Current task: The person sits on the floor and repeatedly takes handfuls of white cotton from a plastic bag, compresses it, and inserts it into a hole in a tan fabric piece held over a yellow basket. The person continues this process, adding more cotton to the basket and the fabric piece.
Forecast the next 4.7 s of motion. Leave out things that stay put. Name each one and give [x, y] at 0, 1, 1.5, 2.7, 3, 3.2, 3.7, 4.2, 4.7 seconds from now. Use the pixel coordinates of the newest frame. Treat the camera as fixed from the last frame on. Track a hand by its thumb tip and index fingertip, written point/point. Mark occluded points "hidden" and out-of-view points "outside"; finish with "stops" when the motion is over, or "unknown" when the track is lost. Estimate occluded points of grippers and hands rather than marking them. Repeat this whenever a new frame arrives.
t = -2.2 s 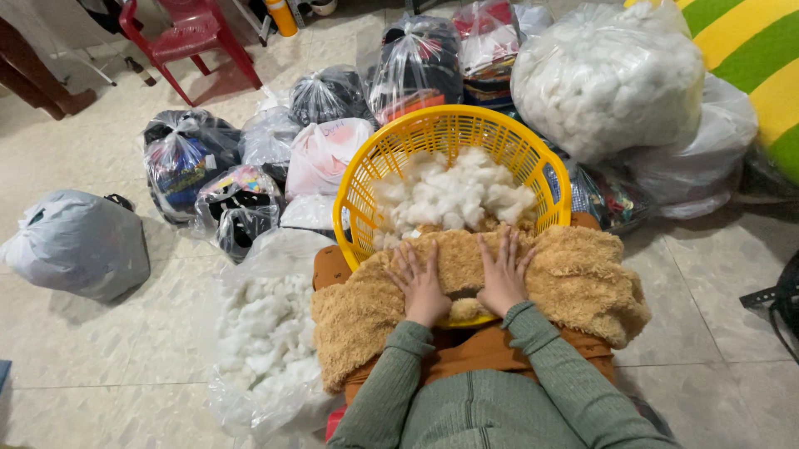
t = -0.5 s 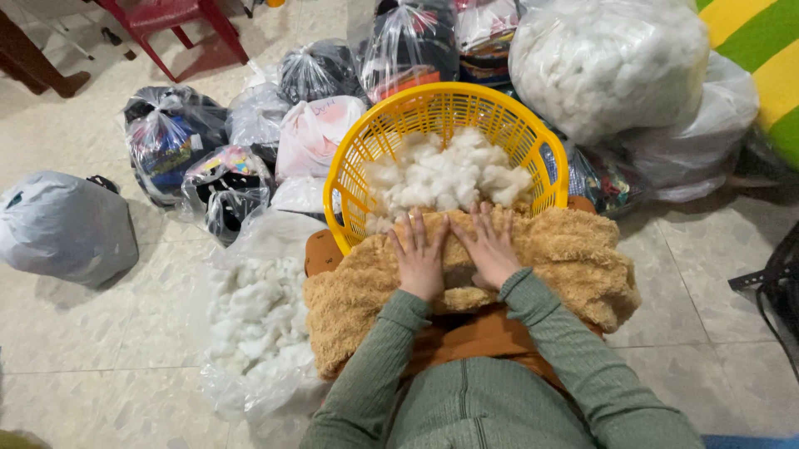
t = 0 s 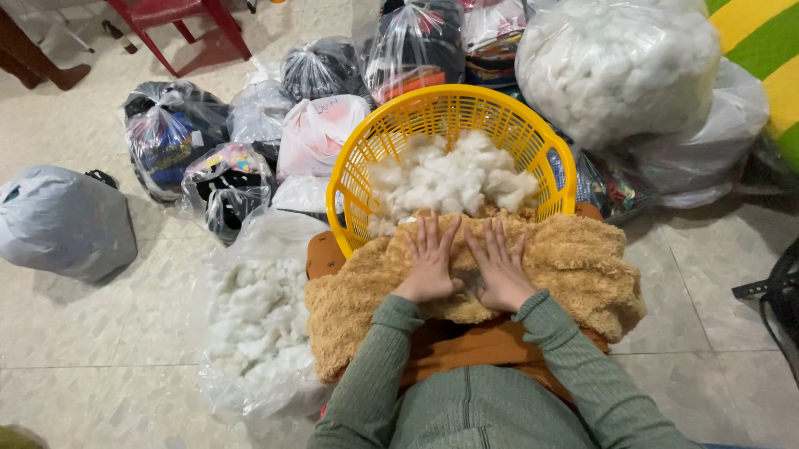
handful of white cotton: hidden [491, 190] [463, 240] [464, 272] [465, 279] stops
left hand: [461, 284]/[456, 216] [442, 244]/[419, 215] [429, 239]/[410, 213] [463, 269]/[454, 266] [467, 278]/[454, 229] [449, 274]/[429, 220] [474, 284]/[439, 220] [472, 277]/[432, 218] [458, 278]/[435, 222]
right hand: [476, 288]/[469, 226] [468, 202]/[477, 192] [469, 268]/[469, 259] [471, 277]/[470, 270] [470, 280]/[474, 254] [472, 280]/[467, 238] [477, 271]/[491, 218] [472, 277]/[480, 222] [478, 272]/[484, 222]

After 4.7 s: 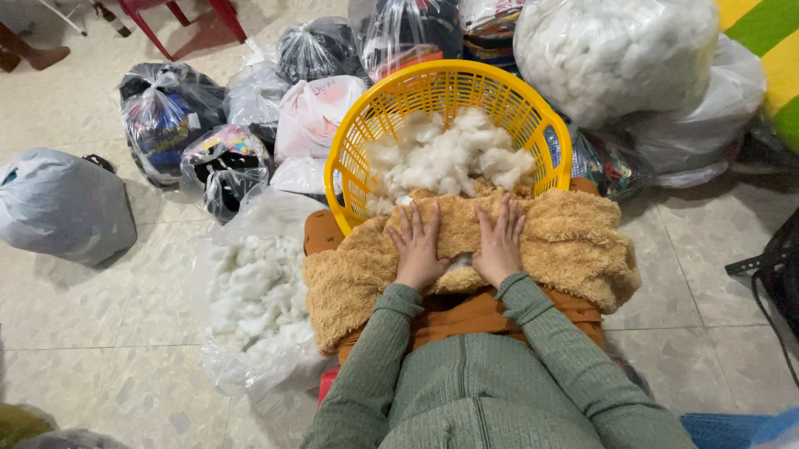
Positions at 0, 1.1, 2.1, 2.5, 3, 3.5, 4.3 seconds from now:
handful of white cotton: hidden hidden hidden [464, 157] [481, 161] [461, 247] [459, 261]
left hand: [455, 258]/[432, 203] [457, 252]/[439, 197] [445, 215]/[424, 186] [437, 220]/[416, 195] [430, 218]/[412, 197] [461, 242]/[432, 193] [468, 259]/[442, 197]
right hand: [475, 253]/[481, 203] [476, 243]/[468, 192] [463, 192]/[474, 169] [447, 193]/[442, 166] [469, 166]/[476, 154] [473, 255]/[472, 246] [470, 252]/[482, 213]

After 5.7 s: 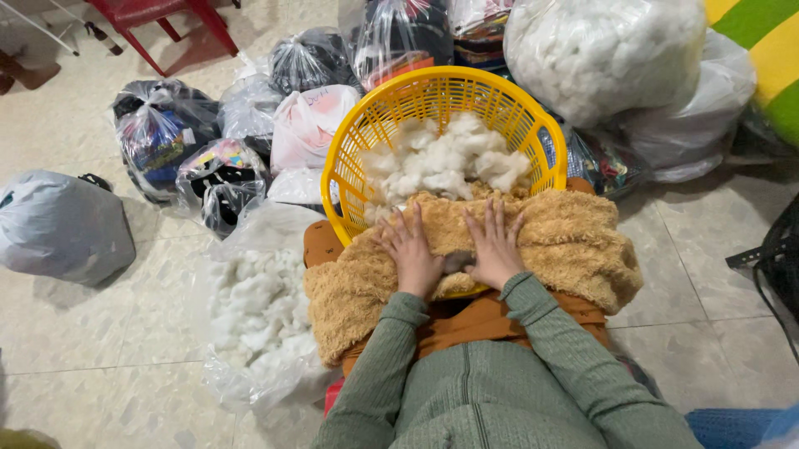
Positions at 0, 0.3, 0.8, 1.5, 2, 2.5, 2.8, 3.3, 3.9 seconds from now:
left hand: [454, 254]/[414, 203] [466, 267]/[440, 206] [439, 252]/[418, 198] [453, 254]/[425, 202] [455, 265]/[439, 201] [432, 257]/[421, 199] [453, 261]/[429, 200] [433, 234]/[411, 195] [406, 195]/[394, 177]
right hand: [466, 272]/[467, 206] [466, 276]/[470, 210] [465, 246]/[448, 198] [463, 276]/[464, 207] [453, 299]/[458, 213] [448, 293]/[455, 214] [457, 234]/[462, 193] [461, 237]/[461, 207] [468, 240]/[472, 206]

